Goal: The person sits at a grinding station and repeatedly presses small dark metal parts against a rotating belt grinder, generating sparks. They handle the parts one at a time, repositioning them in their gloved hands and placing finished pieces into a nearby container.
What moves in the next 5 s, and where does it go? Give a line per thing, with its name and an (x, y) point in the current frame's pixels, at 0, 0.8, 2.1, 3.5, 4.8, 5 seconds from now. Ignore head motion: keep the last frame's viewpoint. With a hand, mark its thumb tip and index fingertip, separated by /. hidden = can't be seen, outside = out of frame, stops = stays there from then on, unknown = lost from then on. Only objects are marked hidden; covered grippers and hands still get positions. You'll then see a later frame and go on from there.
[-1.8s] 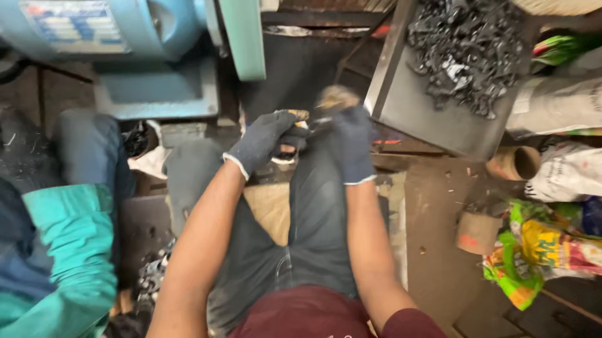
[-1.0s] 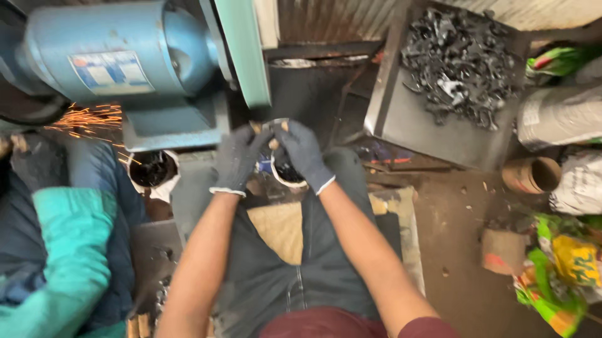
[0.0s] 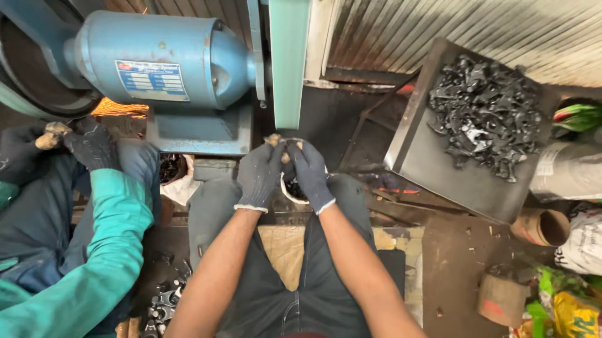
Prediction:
small dark forked metal part: (286, 141) (296, 147) (290, 144) (284, 137) (294, 156) (296, 160)
left hand: (282, 145)/(275, 151) (291, 147)/(285, 153) (286, 151)/(281, 152) (277, 143)/(272, 149) (300, 154)/(301, 142) (297, 154)/(289, 152)
right hand: (292, 149)/(287, 144) (303, 152)/(304, 150) (295, 150)/(295, 145) (288, 140)/(286, 140) (295, 167)/(291, 142) (275, 168)/(269, 144)

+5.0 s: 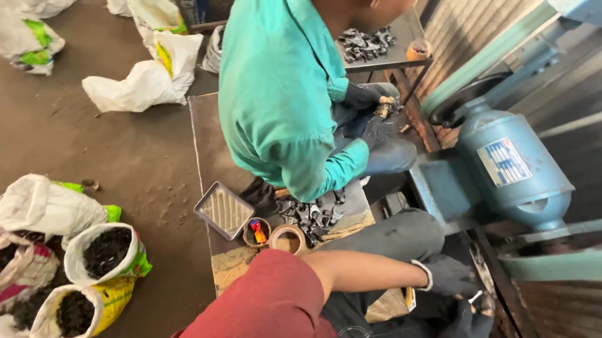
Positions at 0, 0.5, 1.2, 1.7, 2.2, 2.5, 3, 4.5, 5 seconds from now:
small dark forked metal part: (475, 298) (490, 303) (473, 293) (485, 287) (478, 282) (480, 285) (489, 299) outside outside
left hand: (488, 298)/(474, 288) (484, 293)/(478, 297) (473, 287)/(466, 287) (491, 278)/(475, 275) (478, 277)/(463, 282) (481, 281)/(471, 283) (488, 293)/(473, 291) (450, 328)/(455, 324) (473, 316)/(476, 303)
right hand: (458, 280)/(474, 267) (480, 299)/(490, 288) (473, 293)/(487, 283) (475, 281)/(483, 276) (478, 284)/(476, 275) (479, 287)/(484, 277) (499, 304)/(511, 302) outside (478, 325)/(479, 319)

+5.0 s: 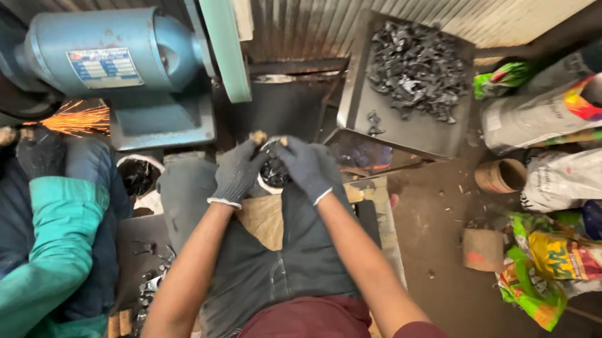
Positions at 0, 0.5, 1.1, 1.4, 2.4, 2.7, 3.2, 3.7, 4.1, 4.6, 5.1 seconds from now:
small dark forked metal part: (270, 142) (239, 124) (273, 124) (248, 116) (248, 119) (254, 124) (257, 126) (245, 129) (248, 120) (256, 119) (257, 134)
left hand: (266, 150)/(259, 140) (235, 127)/(231, 137) (261, 123)/(261, 128) (243, 120)/(241, 124) (241, 121)/(247, 128) (247, 121)/(248, 130) (252, 133)/(249, 129) (241, 128)/(239, 134) (245, 127)/(242, 136) (255, 121)/(254, 133) (253, 131)/(251, 135)
right hand: (275, 146)/(273, 141) (249, 128)/(246, 131) (278, 130)/(276, 126) (257, 123)/(252, 123) (253, 122)/(254, 122) (259, 131)/(258, 133) (264, 128)/(261, 129) (256, 132)/(255, 133) (255, 124)/(254, 128) (265, 117)/(262, 121) (258, 147)/(264, 131)

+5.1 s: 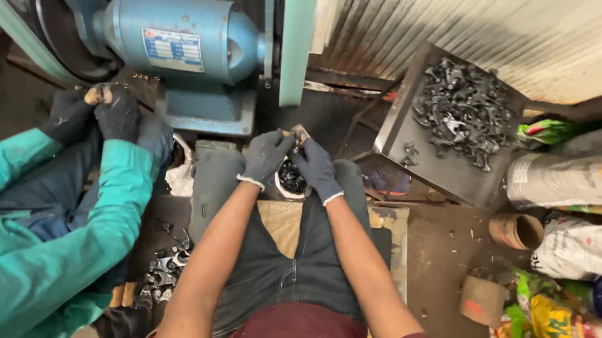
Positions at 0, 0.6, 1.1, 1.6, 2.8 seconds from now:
small dark forked metal part: (294, 139) (290, 133) (296, 131) (290, 123) (301, 138)
left hand: (292, 136)/(288, 138) (284, 132)/(284, 143) (285, 133)/(283, 143) (285, 122)/(280, 129) (297, 136)/(293, 142)
right hand: (292, 151)/(301, 137) (286, 138)/(283, 128) (289, 138)/(285, 123) (286, 129)/(286, 119) (308, 137)/(311, 119)

